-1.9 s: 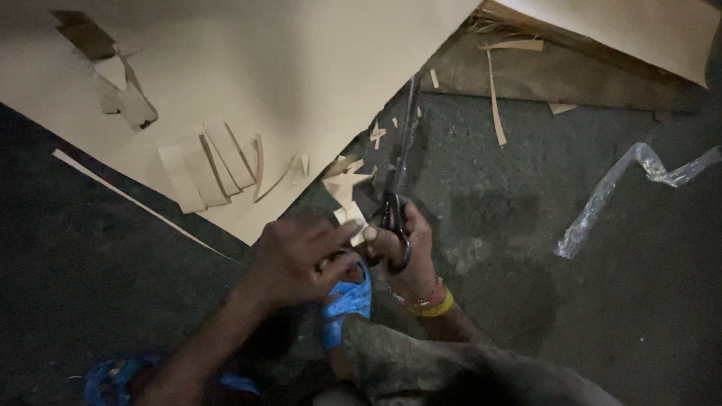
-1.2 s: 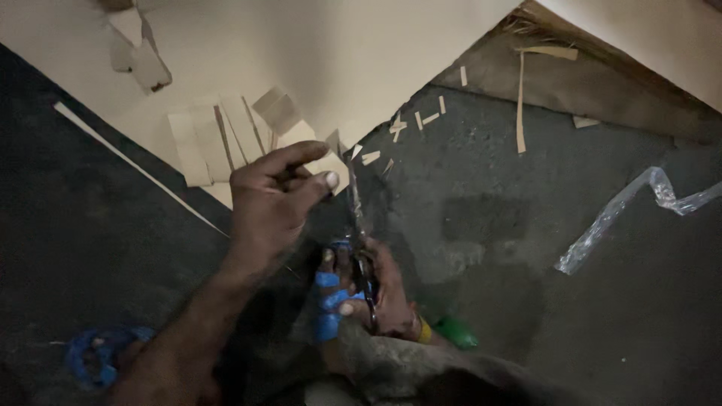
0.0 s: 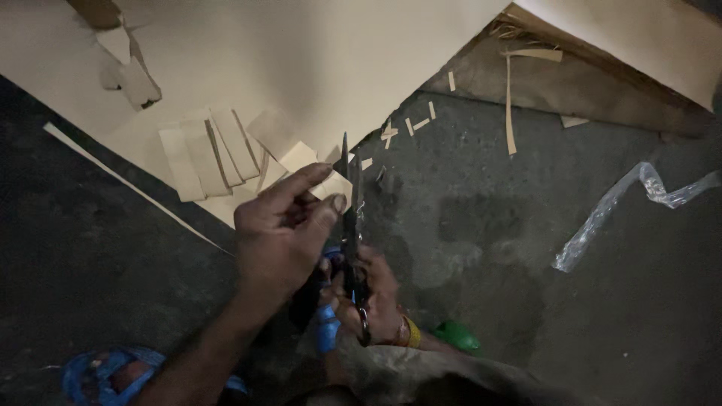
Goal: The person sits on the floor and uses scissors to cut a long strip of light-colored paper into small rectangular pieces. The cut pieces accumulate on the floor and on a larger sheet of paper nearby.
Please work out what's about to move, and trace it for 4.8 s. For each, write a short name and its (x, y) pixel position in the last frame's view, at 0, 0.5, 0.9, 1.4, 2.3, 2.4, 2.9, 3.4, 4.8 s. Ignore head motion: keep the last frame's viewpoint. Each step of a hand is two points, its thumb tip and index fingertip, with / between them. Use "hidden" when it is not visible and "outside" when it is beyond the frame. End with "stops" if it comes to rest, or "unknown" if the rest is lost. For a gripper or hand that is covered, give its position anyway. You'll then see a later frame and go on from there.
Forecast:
large black-handled scissors: (353, 239) (354, 242) (340, 245) (340, 243) (387, 176) (378, 181) (356, 200) (273, 242) (442, 175)
folded beige paper strip: (301, 158) (291, 146) (346, 148) (343, 159) (209, 107) (135, 76) (112, 65) stops
folded beige paper strip: (179, 165) (179, 165) (179, 165) (179, 165) (174, 171) (174, 171) (172, 174) hidden (381, 230)
left hand: (333, 204)/(325, 169) (315, 188)/(283, 184) (312, 196)/(311, 184) (316, 204)/(314, 191) (212, 159)/(205, 142) (157, 127)/(150, 114) (188, 182)/(149, 151) (244, 162)/(215, 135) (368, 236)/(375, 234)
right hand: (331, 297)/(355, 250) (343, 312)/(353, 243) (337, 324)/(331, 259) (334, 316)/(336, 260) (352, 237)/(364, 200) (347, 242)/(359, 205) (332, 257)/(339, 220) (258, 304)/(269, 266) (377, 220)/(434, 185)

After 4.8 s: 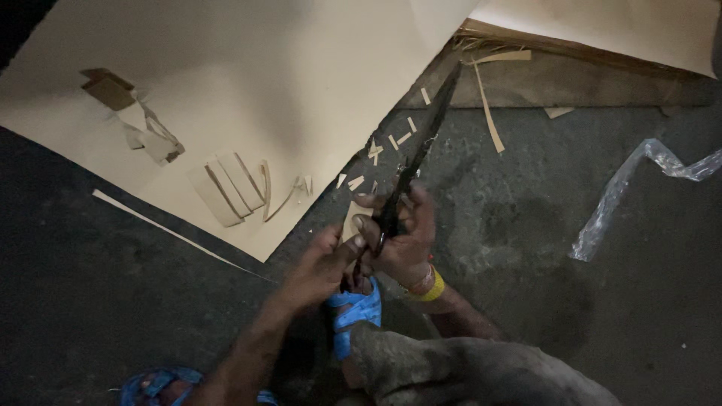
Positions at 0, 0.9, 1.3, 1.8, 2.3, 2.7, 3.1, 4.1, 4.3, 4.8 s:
large black-handled scissors: (411, 171) (371, 195) (375, 197) (375, 207) (385, 191) (356, 263) (352, 258) (354, 261) (354, 255) (349, 259)
folded beige paper strip: (357, 223) (299, 202) (322, 211) (325, 227) (328, 216) (285, 187) (292, 189) (313, 196) (320, 202) (311, 205)
left hand: (358, 237)/(368, 237) (318, 215)/(320, 202) (331, 245)/(338, 203) (332, 259)/(343, 225) (340, 228)/(337, 229) (310, 199)/(300, 214) (319, 202)/(304, 223) (330, 208)/(322, 218) (335, 215)/(329, 218) (331, 220)/(322, 230)
right hand: (361, 220)/(405, 181) (346, 248)/(369, 211) (350, 245)/(354, 218) (347, 252)/(353, 227) (355, 245)/(374, 215) (355, 324)/(359, 270) (342, 323)/(353, 267) (338, 317)/(349, 279) (338, 310)/(349, 273) (338, 303)/(350, 272)

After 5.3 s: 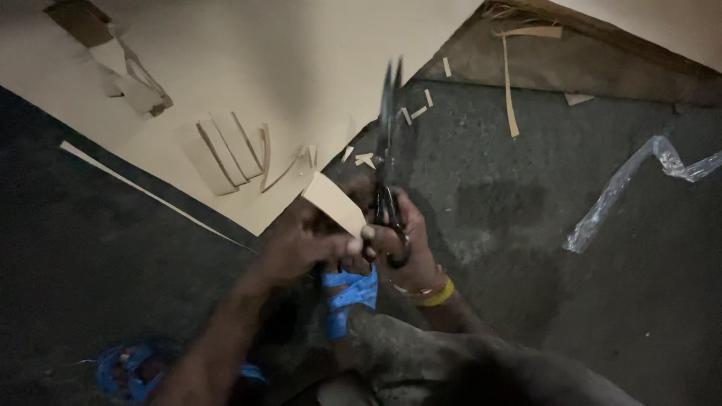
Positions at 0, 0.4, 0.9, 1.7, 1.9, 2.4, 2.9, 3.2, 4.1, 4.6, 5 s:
large black-handled scissors: (387, 169) (357, 192) (361, 245) (364, 244) (365, 242) (364, 239) (408, 186) (407, 147) (433, 152) (422, 151) (439, 147)
folded beige paper strip: (335, 204) (345, 214) (315, 166) (324, 172) (322, 172) (331, 181) (343, 211) (364, 234) (376, 209) (376, 211) (372, 203)
left hand: (354, 238)/(360, 203) (360, 232)/(360, 230) (330, 184)/(313, 201) (341, 189)/(318, 210) (340, 188)/(323, 205) (348, 198)/(336, 208) (351, 231)/(344, 232) (361, 260)/(356, 241) (359, 219)/(357, 211) (359, 219)/(358, 208) (374, 225)/(350, 207)
right hand: (363, 230)/(362, 199) (382, 233)/(354, 237) (357, 309)/(358, 261) (344, 302)/(354, 256) (347, 300)/(358, 258) (350, 293)/(357, 257) (371, 241)/(390, 201) (375, 210)/(398, 164) (394, 204)/(410, 168) (389, 211)/(403, 176) (388, 204)/(416, 166)

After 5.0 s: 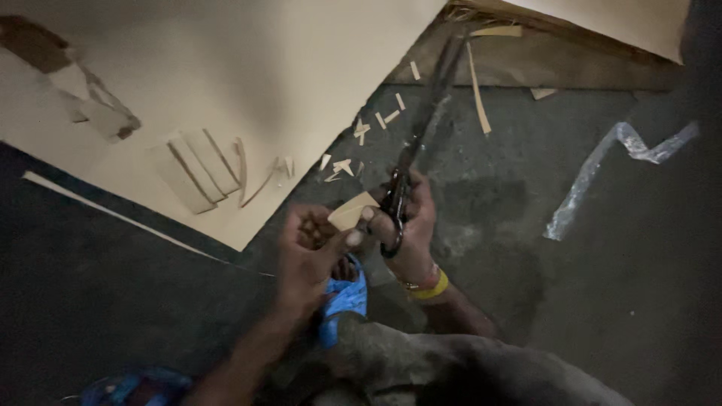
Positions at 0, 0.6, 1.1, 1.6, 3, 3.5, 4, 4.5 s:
large black-handled scissors: (413, 152) hidden hidden (415, 149) (344, 247) (342, 245) (378, 164) (396, 155)
folded beige paper strip: (352, 211) hidden hidden (361, 220) (306, 214) (313, 224) (313, 220) (314, 218)
left hand: (355, 232)/(330, 217) (371, 218)/(355, 217) (365, 199)/(351, 197) (351, 229)/(337, 219) (310, 217)/(318, 218) (316, 225)/(322, 225) (316, 229)/(321, 207) (293, 215)/(313, 211)
right hand: (367, 211)/(392, 172) (295, 262)/(299, 225) (329, 245)/(353, 177) (380, 232)/(398, 175) (333, 306)/(343, 268) (328, 305)/(343, 267) (342, 228)/(363, 192) (347, 212)/(379, 170)

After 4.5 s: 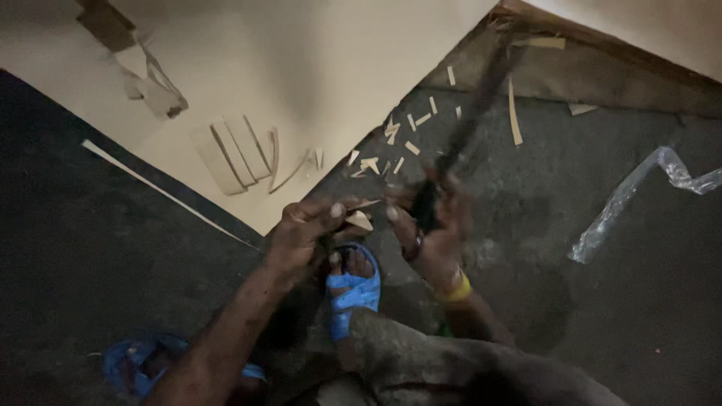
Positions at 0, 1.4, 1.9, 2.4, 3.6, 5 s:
large black-handled scissors: (451, 158) (393, 184) (408, 173) (420, 167) (412, 173) (359, 241)
folded beige paper strip: (359, 214) (371, 244) (363, 220) (353, 202) (342, 190) (301, 165)
left hand: (339, 209)/(357, 208) (352, 241)/(361, 216) (337, 206)/(349, 186) (362, 228)/(360, 217) (355, 219)/(352, 193) (335, 199)/(326, 171)
right hand: (394, 211)/(430, 172) (378, 240)/(379, 212) (376, 225)/(389, 197) (372, 227)/(407, 186) (374, 231)/(400, 195) (342, 301)/(354, 252)

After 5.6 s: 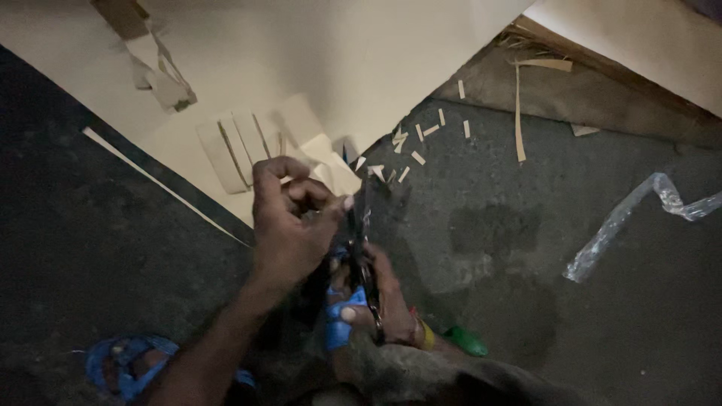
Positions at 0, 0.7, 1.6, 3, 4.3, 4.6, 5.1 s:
large black-handled scissors: (360, 242) (354, 237) (351, 238) (377, 205) (457, 168) (443, 166) (415, 204)
folded beige paper strip: (319, 152) (358, 148) (352, 147) (144, 59) stops
beige paper strip: (221, 158) (221, 158) (221, 158) (221, 158) (392, 230) (386, 220) (362, 199)
left hand: (342, 197)/(311, 164) (332, 196)/(328, 179) (327, 194)/(324, 183) (216, 165)/(166, 139) (384, 238)/(391, 238) (382, 227)/(385, 235) (371, 209)/(380, 209)
right hand: (341, 310)/(353, 245) (346, 310)/(347, 250) (347, 306)/(348, 247) (358, 268)/(367, 218) (398, 214)/(449, 182) (394, 212)/(442, 183) (377, 246)/(400, 213)

